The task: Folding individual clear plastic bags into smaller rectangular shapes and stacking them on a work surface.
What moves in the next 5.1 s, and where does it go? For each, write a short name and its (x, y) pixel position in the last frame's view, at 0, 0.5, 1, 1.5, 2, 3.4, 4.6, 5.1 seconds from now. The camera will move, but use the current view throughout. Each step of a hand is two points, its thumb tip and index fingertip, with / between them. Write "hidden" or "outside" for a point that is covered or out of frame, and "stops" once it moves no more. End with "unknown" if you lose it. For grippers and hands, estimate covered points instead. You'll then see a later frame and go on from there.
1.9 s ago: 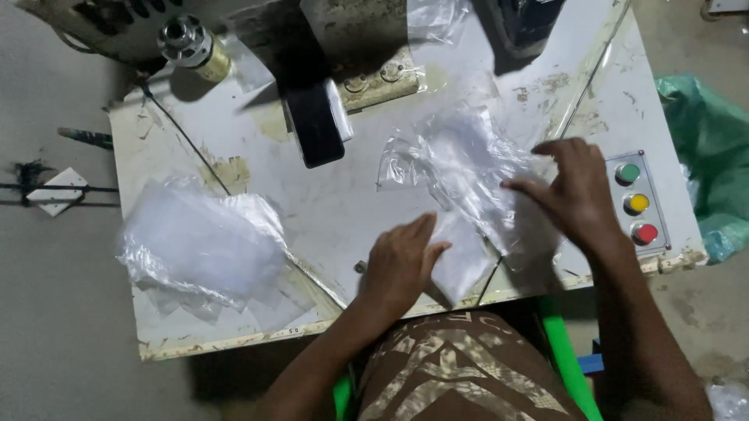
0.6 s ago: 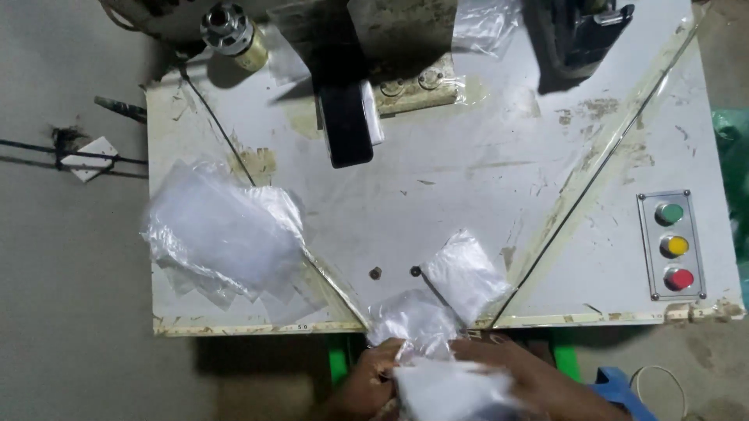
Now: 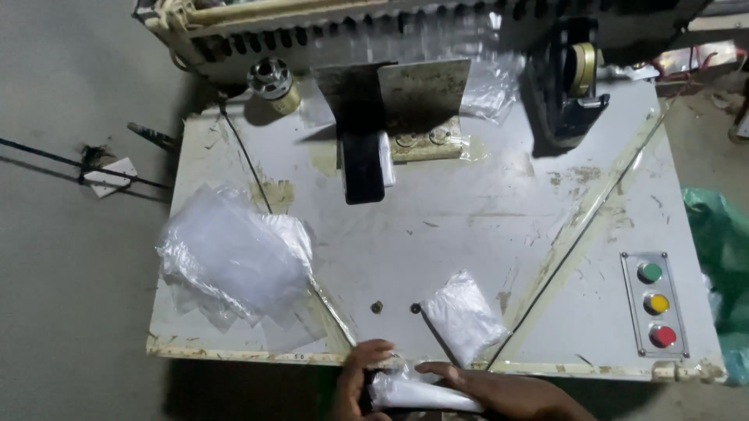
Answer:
bundle of clear plastic bags: (419, 391) (436, 293) (410, 334) (457, 273) (479, 279) (451, 275) (444, 324) (433, 270)
single clear plastic bag: hidden hidden (213, 254) (253, 271) (415, 270) (451, 276) (446, 321) (434, 269)
left hand: (390, 401)/(397, 362) (401, 291)/(394, 263) (265, 269)/(259, 257) (295, 278)/(307, 281) (402, 290)/(412, 267) (442, 278)/(432, 236) (439, 315)/(436, 308) (428, 281)/(439, 263)
right hand: (473, 377)/(424, 374) (444, 303)/(441, 305) (416, 352)/(410, 323) (455, 281)/(454, 265) (480, 293)/(483, 275) (460, 271)/(461, 240) (452, 314)/(449, 317) (449, 275)/(446, 270)

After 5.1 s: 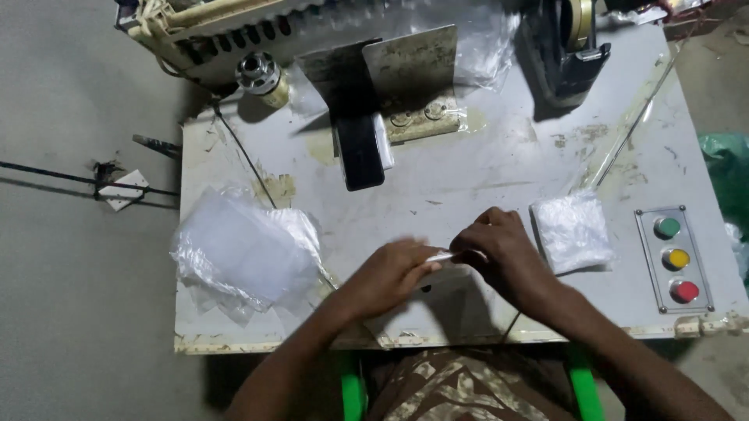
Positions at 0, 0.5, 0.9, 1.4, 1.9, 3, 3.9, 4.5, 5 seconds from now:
folded plastic bag packet: (571, 233) (571, 233) (571, 233) (571, 233) (564, 244) (738, 249) hidden hidden hidden
bundle of clear plastic bags: (441, 256) (429, 248) (438, 243) (468, 238) (564, 228) (740, 242) hidden hidden hidden
single clear plastic bag: (441, 256) (429, 248) (438, 243) (468, 238) (564, 228) (740, 242) hidden hidden hidden
left hand: (437, 268)/(447, 249) (427, 279)/(444, 254) (444, 270)/(453, 250) (472, 257)/(492, 244) (540, 228)/(506, 199) (451, 184)/(459, 175) (442, 192)/(449, 183) stops
right hand: (458, 260)/(455, 255) (596, 23)/(588, 55) (597, 76)/(591, 86) (504, 261)/(511, 259) (578, 249)/(605, 235) (740, 275)/(746, 273) (500, 88)/(497, 62) (522, 6)/(481, 26) (513, 44)/(492, 43)

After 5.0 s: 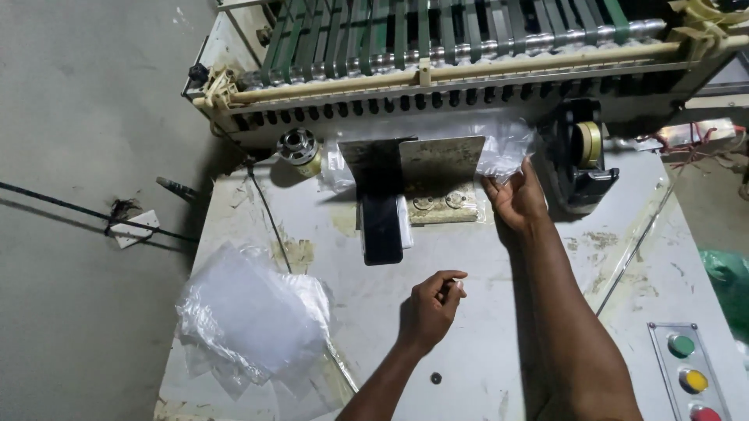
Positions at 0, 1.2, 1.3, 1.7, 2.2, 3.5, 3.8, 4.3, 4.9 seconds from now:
bundle of clear plastic bags: (489, 147) (489, 147) (489, 147) (489, 147) (483, 144) (496, 376) (422, 396) (376, 361) (480, 358)
bundle of clear plastic bags: hidden hidden hidden hidden hidden (507, 305) (505, 333) (557, 337) (554, 312)
left hand: (458, 287)/(465, 280) (458, 289)/(467, 283) (458, 289)/(467, 283) (459, 289)/(468, 283) (462, 291)/(470, 287) (474, 377)/(463, 364) (400, 383)/(394, 383) (365, 328)/(370, 327) (453, 321)/(449, 335)
right hand: (524, 157)/(505, 153) (523, 160)/(503, 158) (524, 160)/(502, 159) (536, 156)/(504, 155) (486, 122)/(484, 145) (581, 370)/(562, 330) (470, 362)/(448, 313) (551, 325)/(545, 314) (495, 353)/(489, 299)

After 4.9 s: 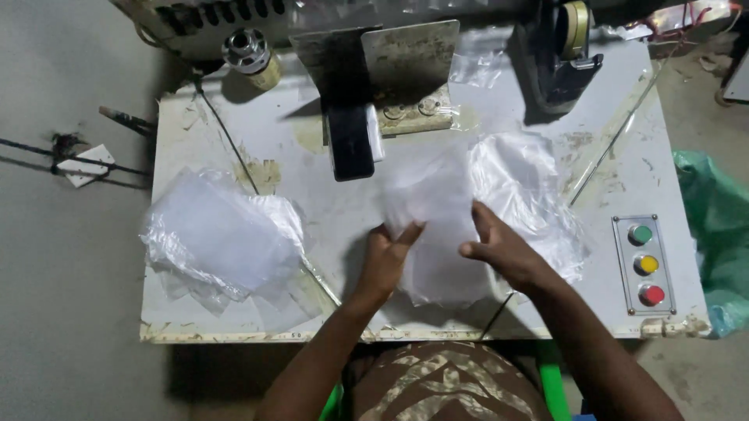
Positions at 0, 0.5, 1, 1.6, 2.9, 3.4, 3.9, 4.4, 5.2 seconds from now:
bundle of clear plastic bags: (435, 232) (454, 356) (437, 353) (469, 269) (423, 270) (432, 234) (425, 250) (443, 258) (436, 272)
single clear plastic bag: hidden hidden hidden (210, 235) (393, 275) (422, 236) (419, 251) (440, 259) (435, 269)
left hand: (421, 221)/(417, 236) (391, 346)/(423, 340) (398, 351)/(415, 365) (412, 274)/(396, 239) (381, 278)/(388, 274) (421, 256)/(422, 240) (441, 276)/(445, 252) (429, 267)/(412, 225) (430, 271)/(414, 232)
right hand: (461, 246)/(459, 200) (465, 373)/(447, 346) (451, 362)/(426, 335) (474, 292)/(468, 268) (434, 282)/(424, 252) (452, 263)/(444, 224) (450, 259)/(435, 253) (463, 247)/(460, 220) (449, 271)/(444, 242)

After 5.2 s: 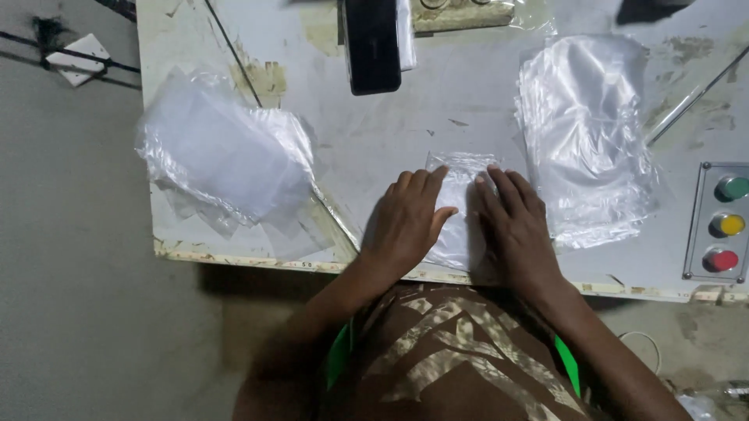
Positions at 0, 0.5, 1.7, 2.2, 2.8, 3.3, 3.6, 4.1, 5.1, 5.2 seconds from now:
bundle of clear plastic bags: (461, 213) (461, 258) (472, 181) (493, 183) (503, 228) (505, 222) stops
bundle of clear plastic bags: (585, 138) (585, 138) (585, 138) (585, 138) (569, 146) (559, 270) (451, 293) (448, 298) (449, 243) (466, 226)
single clear plastic bag: (461, 213) (465, 261) (475, 183) (496, 183) (504, 229) (506, 222) stops
left hand: (455, 215)/(441, 169) (453, 235)/(454, 221) (436, 208)/(477, 190) (509, 215)/(529, 206) (534, 136)/(506, 122) (497, 253)/(514, 220) (415, 316)/(439, 289) (402, 297)/(411, 289) (301, 189)/(289, 159) (269, 179)/(249, 169)
right hand: (477, 215)/(476, 181) (487, 242)/(475, 234) outside (526, 227)/(534, 224) (586, 138)/(625, 123) (590, 252)/(536, 221) (505, 297)/(471, 276) (470, 330)/(443, 289) (460, 248)/(450, 227) (472, 244)/(446, 218)

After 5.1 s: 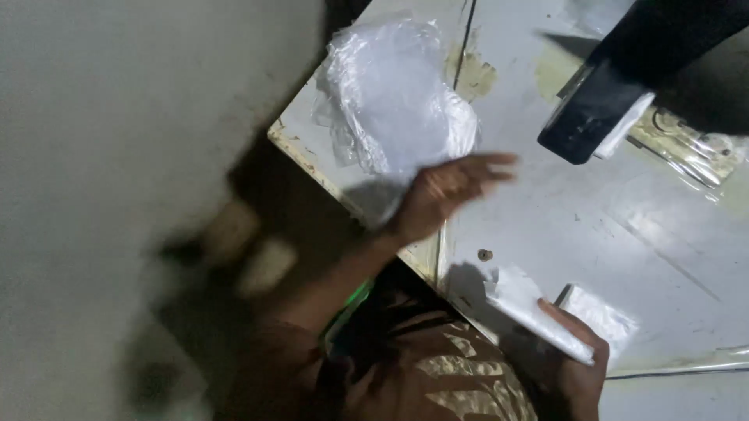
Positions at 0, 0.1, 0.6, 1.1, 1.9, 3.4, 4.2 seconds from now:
bundle of clear plastic bags: (536, 313) (567, 312) (565, 295) (623, 316) (598, 310) (573, 329) outside
single clear plastic bag: (396, 94) (396, 94) (447, 169) (624, 297) (609, 316) (581, 331) outside
left hand: (489, 186)/(502, 156) (439, 151)/(436, 132) (489, 213)/(496, 216) (556, 272)/(589, 241) (615, 333)/(645, 304) (550, 307)/(555, 299) (634, 261)/(680, 260)
right hand: (543, 324)/(545, 301) (556, 329)/(553, 293) (567, 308)/(561, 298) (627, 331)/(616, 303) (582, 301)/(575, 292) (552, 321)/(558, 307) outside

